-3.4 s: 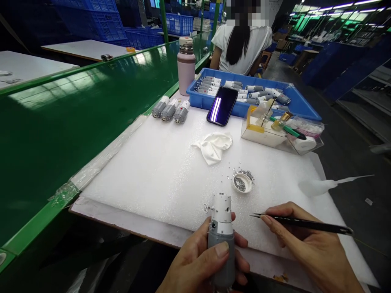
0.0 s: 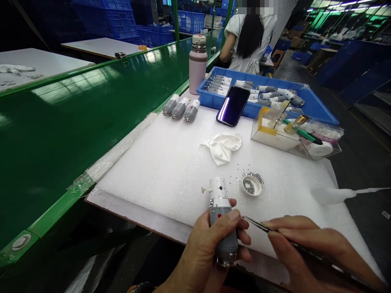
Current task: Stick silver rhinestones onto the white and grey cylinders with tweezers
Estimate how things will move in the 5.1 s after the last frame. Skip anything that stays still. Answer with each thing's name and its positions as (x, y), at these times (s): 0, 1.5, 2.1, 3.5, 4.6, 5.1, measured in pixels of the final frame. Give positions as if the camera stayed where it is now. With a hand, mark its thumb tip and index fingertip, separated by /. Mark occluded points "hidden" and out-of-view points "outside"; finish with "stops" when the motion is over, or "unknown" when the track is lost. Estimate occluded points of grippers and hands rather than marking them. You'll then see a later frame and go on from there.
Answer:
white and grey cylinder: (222, 220) (237, 236) (237, 236) (233, 234) (213, 219) (216, 206)
black tweezers: (299, 249) (326, 233) (326, 235) (329, 234) (290, 198) (299, 249)
left hand: (234, 210)/(235, 204) (242, 235)/(250, 232) (246, 237)/(245, 223) (242, 234)/(239, 220) (237, 221)/(229, 214) (245, 211)/(232, 200)
right hand: (267, 234)/(278, 243) (280, 212)/(288, 221) (278, 217)/(289, 222) (286, 210)/(295, 223) (256, 188)/(258, 188) (265, 228)/(276, 234)

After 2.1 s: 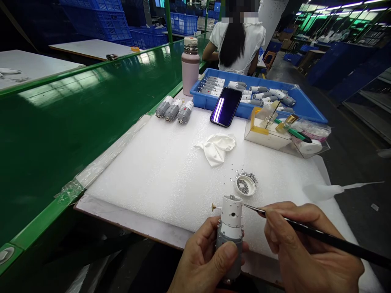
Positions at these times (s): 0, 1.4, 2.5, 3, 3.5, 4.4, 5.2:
white and grey cylinder: (230, 238) (226, 236) (206, 222) (209, 209) (209, 213) (210, 212) (239, 235)
black tweezers: (315, 233) (317, 231) (282, 197) (289, 248) (292, 250) (305, 239) (317, 241)
left hand: (239, 239)/(238, 224) (234, 236)/(233, 222) (230, 223)/(223, 215) (237, 212)/(225, 201) (240, 216)/(226, 203) (238, 222)/(226, 209) (241, 242)/(246, 222)
right hand: (270, 217)/(280, 222) (277, 210)/(286, 222) (250, 188)/(252, 188) (257, 229)/(267, 235) (258, 233)/(267, 240) (261, 227)/(273, 238) (274, 218)/(286, 232)

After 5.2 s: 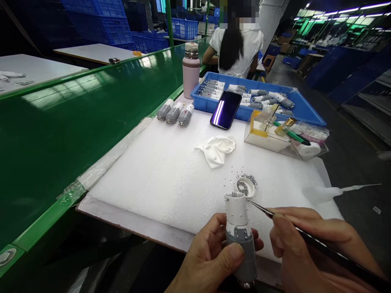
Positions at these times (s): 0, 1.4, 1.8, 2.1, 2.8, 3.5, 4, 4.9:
white and grey cylinder: (239, 236) (233, 232) (233, 233) (233, 232) (232, 232) (226, 241) (222, 240) (207, 224)
black tweezers: (315, 242) (313, 244) (313, 245) (314, 245) (314, 242) (321, 238) (323, 224) (279, 198)
left hand: (241, 243)/(247, 224) (246, 251)/(239, 225) (247, 248)/(238, 224) (249, 248)/(240, 225) (245, 247)/(236, 224) (216, 221)/(246, 226) (213, 220)/(248, 228) (233, 233)/(222, 214)
right hand: (273, 220)/(285, 233) (269, 226)/(282, 236) (263, 224)/(278, 235) (265, 222)/(281, 237) (271, 211)/(280, 230) (281, 212)/(283, 223) (277, 203)/(285, 207) (250, 189)/(252, 189)

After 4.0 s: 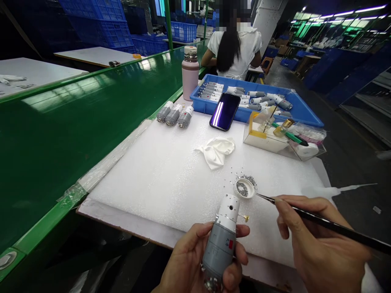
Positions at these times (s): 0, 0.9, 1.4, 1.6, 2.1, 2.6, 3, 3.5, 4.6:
white and grey cylinder: (222, 241) (207, 225) (204, 225) (204, 225) (205, 225) (213, 222) (207, 219) (209, 219) (229, 234)
black tweezers: (321, 223) (278, 198) (273, 204) (272, 206) (276, 209) (289, 250) (289, 258) hidden (308, 233)
left hand: (213, 220)/(248, 228) (232, 234)/(222, 215) (229, 230)/(220, 218) (227, 230)/(219, 216) (225, 226)/(220, 215) (227, 216)/(229, 209) (223, 216)/(220, 204) (223, 213)/(228, 214) (239, 236)/(239, 224)
right hand: (276, 204)/(284, 207) (250, 190)/(251, 190) (250, 193)/(249, 193) (250, 193)/(248, 193) (252, 196)/(252, 196) (254, 234)/(264, 242) (252, 240)/(261, 246) unknown

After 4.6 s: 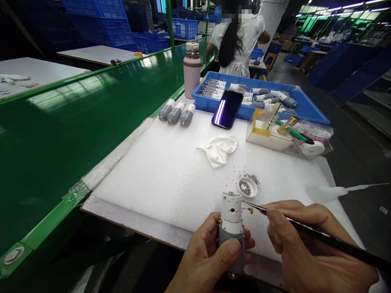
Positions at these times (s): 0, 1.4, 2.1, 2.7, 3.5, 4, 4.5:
white and grey cylinder: (232, 234) (230, 234) (227, 232) (216, 222) (210, 219) (217, 211) (213, 214)
black tweezers: (315, 234) (316, 236) (319, 232) (285, 198) (282, 201) (298, 252) hidden
left hand: (242, 236)/(241, 223) (243, 243)/(237, 221) (237, 237)/(236, 222) (229, 220)/(233, 215) (236, 224)/(228, 215) (236, 211)/(231, 202) (231, 212)/(233, 209)
right hand: (268, 212)/(280, 223) (266, 215)/(279, 226) (278, 212)/(288, 223) (254, 190)/(257, 191) (255, 190)/(257, 190) (267, 233)/(278, 240) unknown

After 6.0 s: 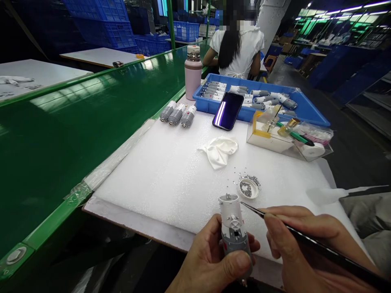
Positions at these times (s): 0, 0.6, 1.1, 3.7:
white and grey cylinder: (234, 236) (233, 236) (231, 233) (194, 116)
black tweezers: (310, 244) (307, 244) (303, 249) hidden
left hand: (250, 255)/(246, 229) (250, 256)/(246, 227) (252, 257)/(241, 227) (203, 120)/(197, 114)
right hand: (268, 219)/(277, 231) (264, 218)/(276, 231) (261, 219)/(271, 235) unknown

